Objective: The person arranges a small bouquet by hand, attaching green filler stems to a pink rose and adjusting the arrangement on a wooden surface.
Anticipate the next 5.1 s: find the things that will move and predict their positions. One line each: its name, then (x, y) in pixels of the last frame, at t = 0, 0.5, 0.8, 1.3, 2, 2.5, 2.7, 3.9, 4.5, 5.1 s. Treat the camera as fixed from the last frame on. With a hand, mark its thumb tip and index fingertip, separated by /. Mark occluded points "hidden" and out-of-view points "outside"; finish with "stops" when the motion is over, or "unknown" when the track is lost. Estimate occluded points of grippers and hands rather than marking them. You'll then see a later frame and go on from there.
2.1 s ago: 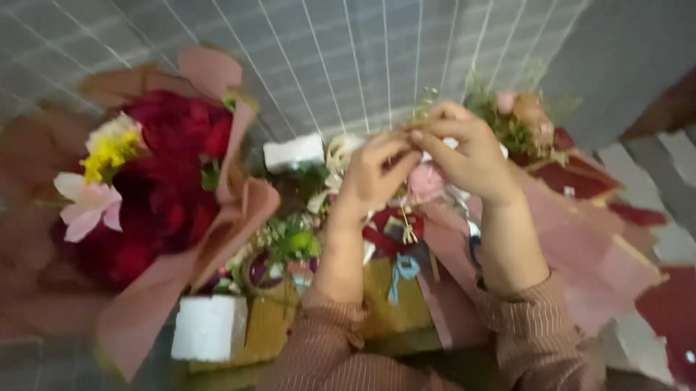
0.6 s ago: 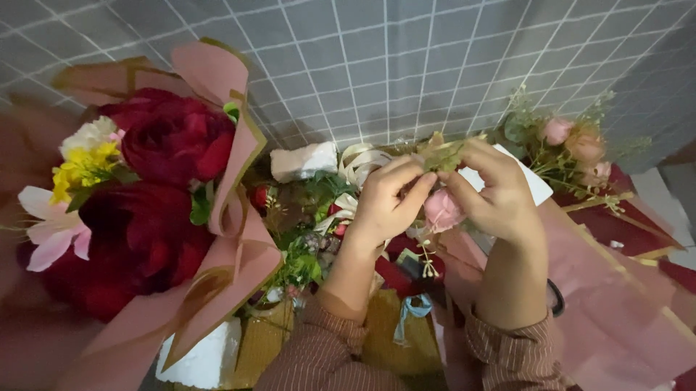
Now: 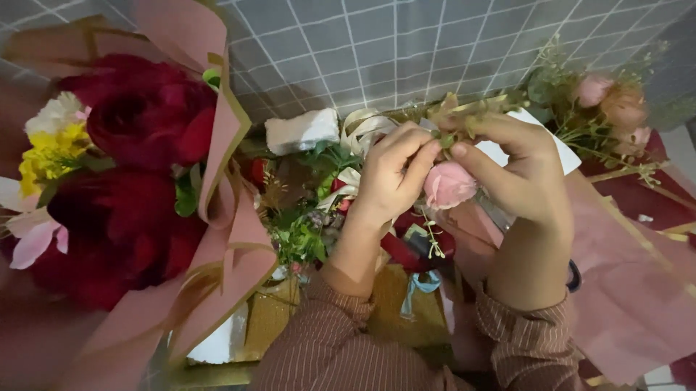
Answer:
pink rose with green filler sprigs: (448, 177) (447, 173) (450, 175) (452, 169) (407, 198) (410, 205) (407, 203) (406, 185) (440, 181) (447, 184)
left hand: (435, 139)/(437, 153) (434, 142)/(435, 145) (441, 149)/(442, 149) (442, 143)/(448, 134) (428, 186)/(437, 169) (438, 194)/(447, 176) (437, 198)/(444, 180) (429, 164)/(442, 160) (440, 148)/(445, 161) (448, 152)/(459, 151)
right hand: (450, 143)/(453, 144) (451, 143)/(461, 138) (446, 132)/(450, 130) (445, 127)/(452, 130) (455, 183)/(445, 142) (444, 186)/(430, 165) (450, 188)/(436, 160) (436, 160)/(442, 155) (479, 135)/(479, 107) (456, 134)/(456, 137)

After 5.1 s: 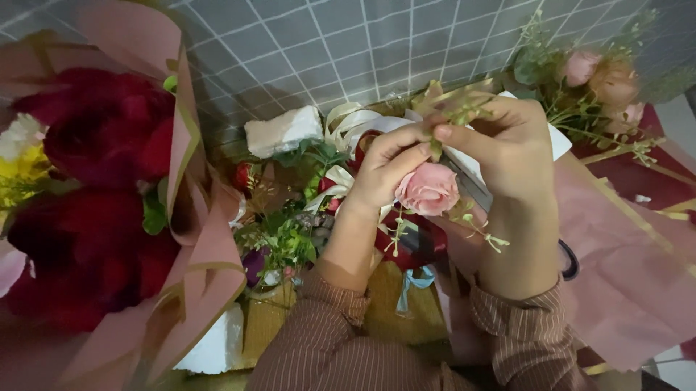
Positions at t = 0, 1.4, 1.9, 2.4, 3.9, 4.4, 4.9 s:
pink rose with green filler sprigs: (430, 180) (434, 174) (416, 166) (419, 169) (421, 172) (423, 174) (426, 170)
left hand: (430, 146)/(441, 144) (432, 139)/(446, 131) (410, 133)/(422, 152) (418, 136)/(435, 137) (421, 139)/(440, 141) (429, 141)/(439, 141) (425, 136)/(439, 125)
right hand: (434, 128)/(435, 131) (440, 114)/(461, 93) (456, 111)/(452, 97) (445, 112)/(445, 113) (437, 114)/(461, 98) (436, 112)/(476, 110) (444, 121)/(463, 96)

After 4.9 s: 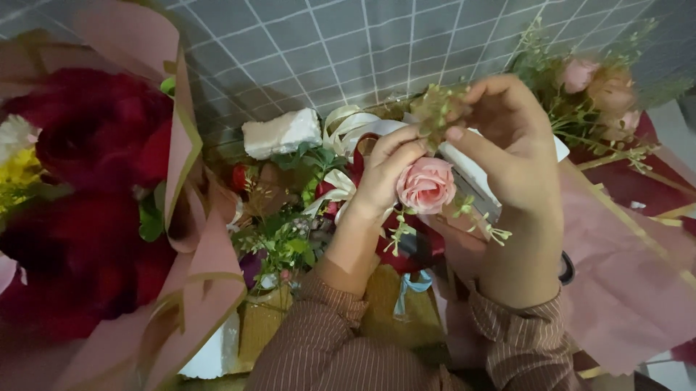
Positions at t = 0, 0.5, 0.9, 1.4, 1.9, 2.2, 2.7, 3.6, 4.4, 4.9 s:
left hand: (425, 143)/(440, 132) (431, 146)/(444, 145) (431, 144)/(446, 140) (431, 145)/(433, 157) (435, 148)/(449, 142) (437, 147)/(452, 139) (430, 146)/(433, 162) (426, 165)/(433, 162) (429, 164)/(438, 156) (422, 150)/(430, 165)
right hand: (446, 130)/(467, 106) (443, 122)/(490, 114) (443, 120)/(490, 113) (446, 122)/(494, 116) (444, 123)/(497, 121) (450, 118)/(489, 122) (480, 122)/(496, 101) (474, 129)/(486, 120) (439, 135)/(470, 109) (446, 119)/(484, 112)

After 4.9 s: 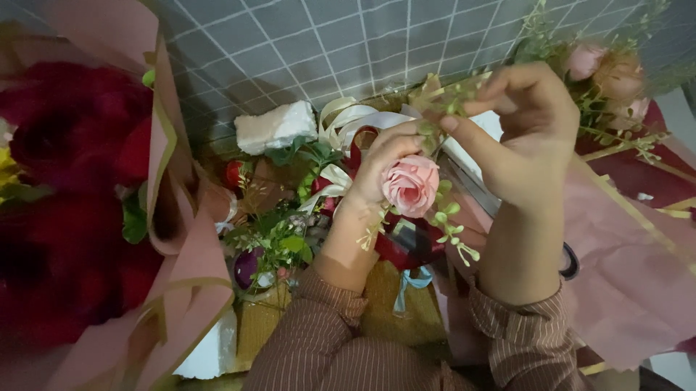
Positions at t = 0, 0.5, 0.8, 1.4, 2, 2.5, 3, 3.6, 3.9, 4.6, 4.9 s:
pink rose with green filler sprigs: (415, 178) (416, 177) (419, 178) (419, 177) (416, 175) (416, 176) (408, 173) (413, 177) (406, 175) (408, 176) (402, 172)
left hand: (419, 141)/(428, 157) (420, 140)/(427, 158) (423, 140)/(427, 159) (428, 140)/(440, 149) (421, 137)/(423, 158) (424, 139)/(438, 129) (414, 138)/(425, 151) (421, 142)/(439, 149) (414, 139)/(437, 132) stops
right hand: (444, 108)/(484, 99) (445, 136)/(483, 91) (455, 119)/(491, 83) (440, 110)/(503, 103) (453, 108)/(478, 88) (443, 109)/(485, 111) (439, 119)/(472, 93) (438, 119)/(465, 97) (442, 120)/(476, 97) (431, 122)/(463, 97) (436, 127)/(467, 96)

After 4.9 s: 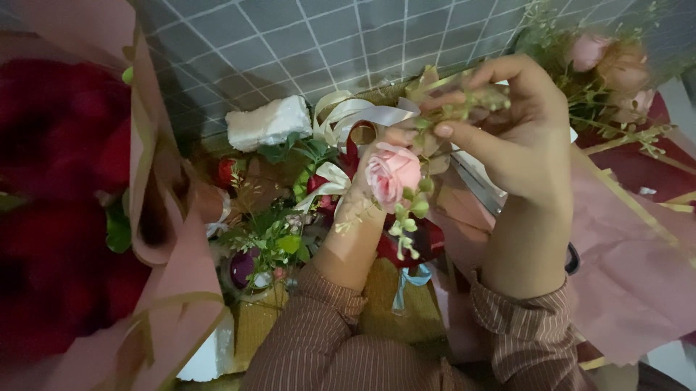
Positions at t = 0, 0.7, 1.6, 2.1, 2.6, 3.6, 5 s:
pink rose with green filler sprigs: (400, 169) (401, 172) (411, 174) (412, 172) (417, 175) (432, 160) (434, 168)
left hand: (417, 140)/(435, 132) (415, 145)/(433, 128) (424, 137)/(415, 152) (416, 136)/(426, 153) (423, 139)/(431, 149) (419, 123)/(429, 102) (433, 138)/(446, 131)
right hand: (436, 123)/(469, 90) (428, 113)/(480, 101) (433, 109)/(488, 103) (446, 110)/(484, 84) (440, 111)/(500, 118) (422, 122)/(466, 85) (436, 139)/(469, 95)

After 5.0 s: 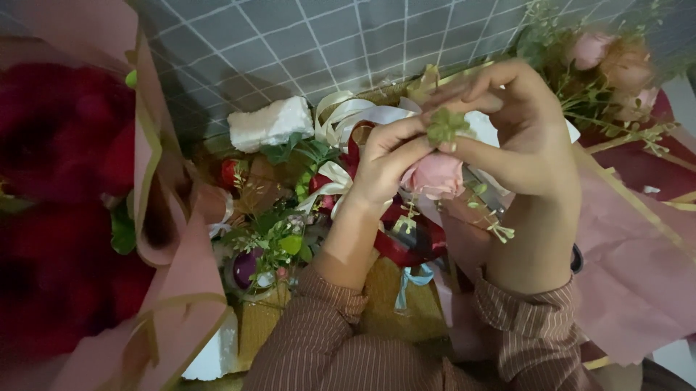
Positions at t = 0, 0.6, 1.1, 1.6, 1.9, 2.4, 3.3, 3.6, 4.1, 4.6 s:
left hand: (435, 139)/(447, 133) (439, 136)/(449, 123) (436, 133)/(446, 131) (434, 132)/(442, 120) (432, 129)/(440, 119) (438, 136)/(446, 125) (441, 136)/(450, 126) (446, 135)/(459, 129) (438, 133)/(449, 127) (438, 133)/(449, 122)
right hand: (438, 142)/(471, 98) (449, 115)/(508, 110) (441, 131)/(481, 91) (434, 116)/(488, 115) (446, 129)/(490, 77) (451, 112)/(489, 79) (453, 130)/(480, 85) (453, 123)/(487, 84) (458, 115)/(484, 91) (462, 112)/(500, 80)

